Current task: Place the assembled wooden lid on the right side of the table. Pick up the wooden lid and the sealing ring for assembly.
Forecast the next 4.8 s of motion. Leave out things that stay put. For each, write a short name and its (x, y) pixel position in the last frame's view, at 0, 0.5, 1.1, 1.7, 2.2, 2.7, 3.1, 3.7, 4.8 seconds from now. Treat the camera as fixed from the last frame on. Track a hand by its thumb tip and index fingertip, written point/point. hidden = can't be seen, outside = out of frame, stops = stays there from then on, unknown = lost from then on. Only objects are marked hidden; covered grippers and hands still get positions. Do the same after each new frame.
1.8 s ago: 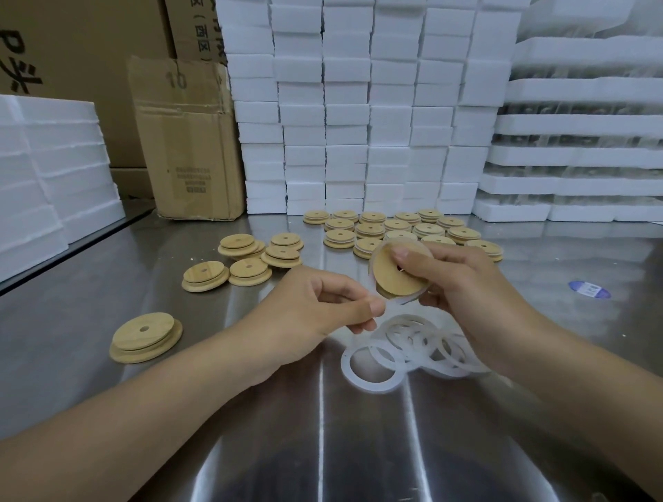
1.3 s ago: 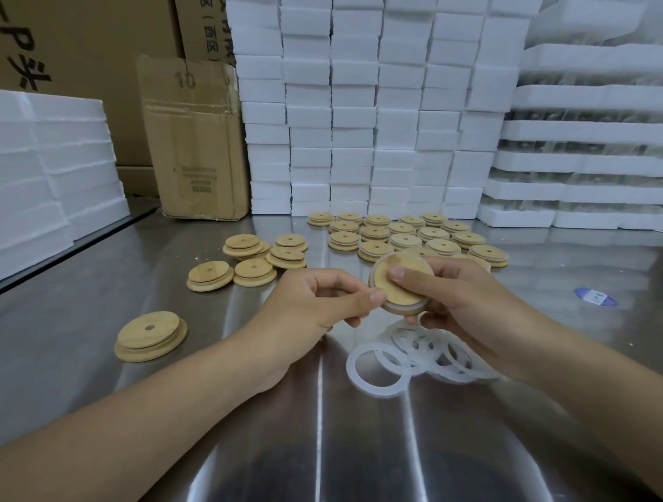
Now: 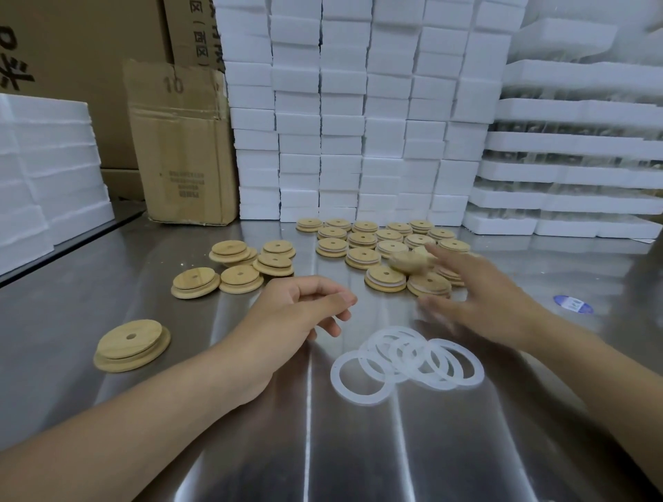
round wooden lid: (410, 261) (348, 238) stops
round wooden lid: (241, 278) (241, 278) (265, 285) (309, 308) (338, 303) (349, 315) (353, 317) stops
white silicone sealing ring: (363, 377) (363, 377) (363, 377) (363, 377) (361, 374) (356, 318) stops
left hand: (347, 296)/(353, 303) (342, 292)/(346, 301) (279, 294)/(274, 271) (329, 308)/(301, 297) (331, 301)/(345, 274) (355, 313)/(371, 283) (347, 297)/(357, 294) (348, 298)/(350, 293) (349, 315)/(356, 301)
right hand: (420, 299)/(423, 248) (416, 309)/(410, 256) (414, 304)/(408, 268) (381, 328)/(370, 325) (354, 348)/(360, 345) (366, 303)/(371, 307) (368, 296)/(375, 303) (378, 292)/(383, 300) (382, 329)/(390, 331)

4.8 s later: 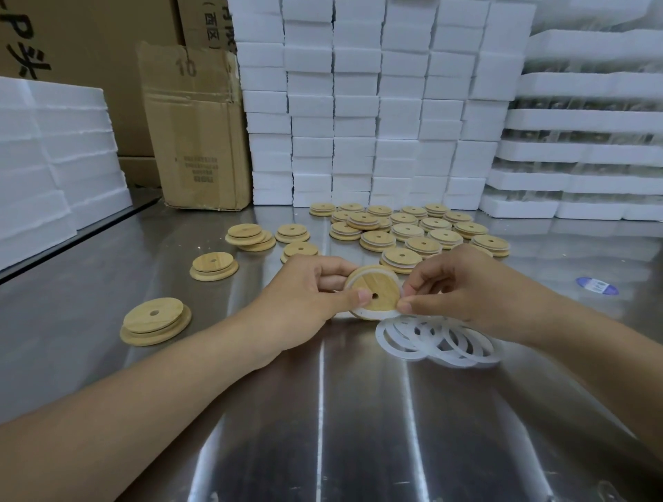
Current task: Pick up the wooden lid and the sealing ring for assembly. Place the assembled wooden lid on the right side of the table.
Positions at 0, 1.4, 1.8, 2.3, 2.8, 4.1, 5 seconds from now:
round wooden lid: (374, 293) (412, 280) (419, 280) (418, 274) (417, 268) (403, 261) (434, 234)
white silicone sealing ring: (374, 293) (408, 283) (411, 286) (414, 280) (411, 271) (410, 262) (436, 239)
left hand: (366, 294)/(373, 280) (381, 275)/(370, 306) (389, 281)/(385, 309) (400, 288)/(396, 308) (390, 293)/(387, 300) (396, 287)/(393, 291) (366, 270)/(366, 280)
right hand: (400, 307)/(408, 310) (393, 257)/(392, 280) (399, 245)/(399, 284) (402, 235)/(408, 284) (406, 228)/(409, 270) (410, 225)/(392, 252) (437, 226)/(439, 221)

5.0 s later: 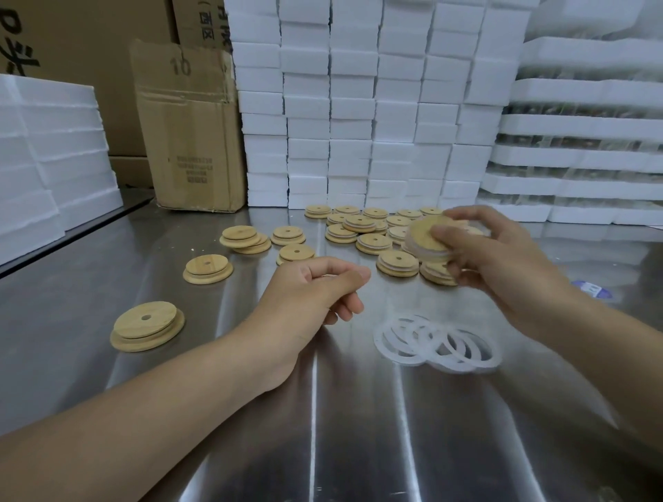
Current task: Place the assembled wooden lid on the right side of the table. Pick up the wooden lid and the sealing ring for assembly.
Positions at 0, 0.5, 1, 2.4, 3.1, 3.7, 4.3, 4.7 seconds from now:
round wooden lid: (435, 237) (446, 259) (398, 223) stops
round wooden lid: (207, 268) (207, 268) (207, 268) (302, 287) (328, 273) (374, 292) (375, 302) (369, 303)
white silicone sealing ring: (433, 242) (445, 265) hidden hidden hidden hidden hidden hidden
white silicone sealing ring: hidden hidden hidden hidden (421, 304) (374, 303) (375, 298) (371, 296)
left hand: (364, 273)/(364, 283) (364, 273)/(366, 283) (366, 276)/(370, 287) (328, 299)/(315, 283) (351, 263)/(329, 254) (373, 291)/(390, 266) (365, 279)/(388, 269) (357, 282)/(372, 276)
right hand: (435, 229)/(438, 224) (442, 260)/(454, 244) (430, 271)/(430, 224) (412, 295)/(405, 296) (414, 275)/(412, 282) (381, 267)/(386, 242) (389, 268)/(390, 250) (392, 279)/(390, 260)

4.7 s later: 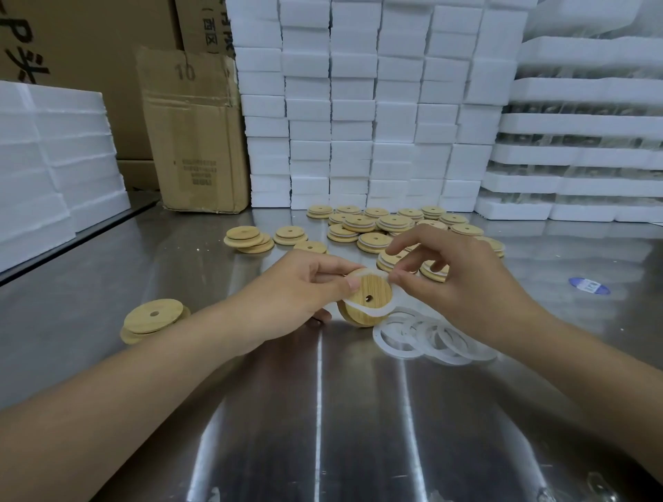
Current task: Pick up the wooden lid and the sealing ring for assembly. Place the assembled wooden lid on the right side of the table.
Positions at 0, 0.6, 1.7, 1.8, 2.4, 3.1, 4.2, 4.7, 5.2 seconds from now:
round wooden lid: (367, 298) (365, 299) (357, 290) (358, 286) (362, 275) (367, 285) (351, 268) (419, 254) hidden
white silicone sealing ring: (370, 293) (368, 295) (359, 290) (360, 287) (362, 276) (366, 290) (354, 275) (418, 270) hidden
left hand: (356, 279)/(371, 273) (350, 288)/(355, 283) (360, 309)/(359, 283) (361, 303)/(361, 277) (367, 290)/(362, 263) (377, 292)/(377, 265) (353, 252)/(361, 249) (390, 301)/(388, 269) unknown
right hand: (390, 276)/(388, 258) (390, 286)/(389, 264) (385, 284)/(379, 253) (386, 275)/(384, 247) (389, 276)/(393, 244) (388, 266)/(400, 245) (372, 304)/(369, 272) (429, 245)/(431, 245) unknown

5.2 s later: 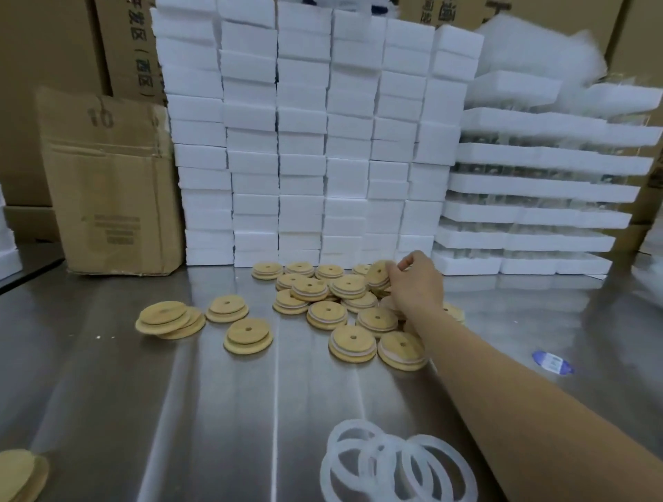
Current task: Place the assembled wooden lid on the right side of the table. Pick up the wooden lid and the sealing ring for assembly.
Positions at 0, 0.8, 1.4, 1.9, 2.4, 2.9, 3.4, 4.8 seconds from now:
round wooden lid: (163, 316) (163, 316) hidden hidden (271, 375) (272, 379) (292, 403) (294, 413)
white silicone sealing ring: hidden hidden hidden hidden hidden (380, 441) (300, 424) (297, 408)

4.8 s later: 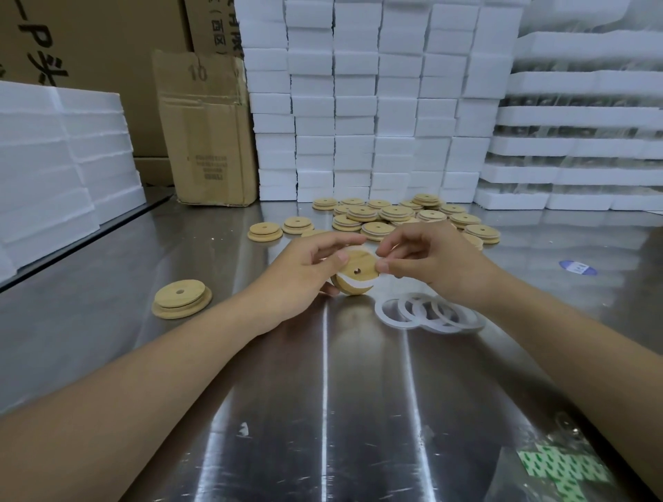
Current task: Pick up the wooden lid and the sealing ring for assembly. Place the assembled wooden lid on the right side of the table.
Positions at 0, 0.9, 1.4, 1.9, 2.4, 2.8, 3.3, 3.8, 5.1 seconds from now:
round wooden lid: (355, 271) (351, 263) (366, 246) (381, 246) (380, 234) (381, 236) (377, 240) (369, 256) (465, 238)
white silicone sealing ring: (357, 269) (351, 261) (366, 243) (379, 246) (379, 235) (379, 236) (375, 244) (368, 263) (464, 243)
left hand: (344, 251)/(363, 241) (348, 261)/(350, 238) (348, 241)/(337, 261) (366, 247)/(352, 265) (364, 247)/(361, 265) (359, 244)/(365, 261) (366, 259)/(367, 275) (345, 237)/(345, 257) (332, 237)/(337, 253)
right hand: (378, 269)/(383, 259) (369, 278)/(365, 258) (367, 242)/(376, 260) (371, 220)/(363, 240) (373, 217)/(365, 238) (374, 218)/(364, 237) (371, 221)/(364, 235) (354, 248)/(350, 260) (442, 247)/(459, 211)

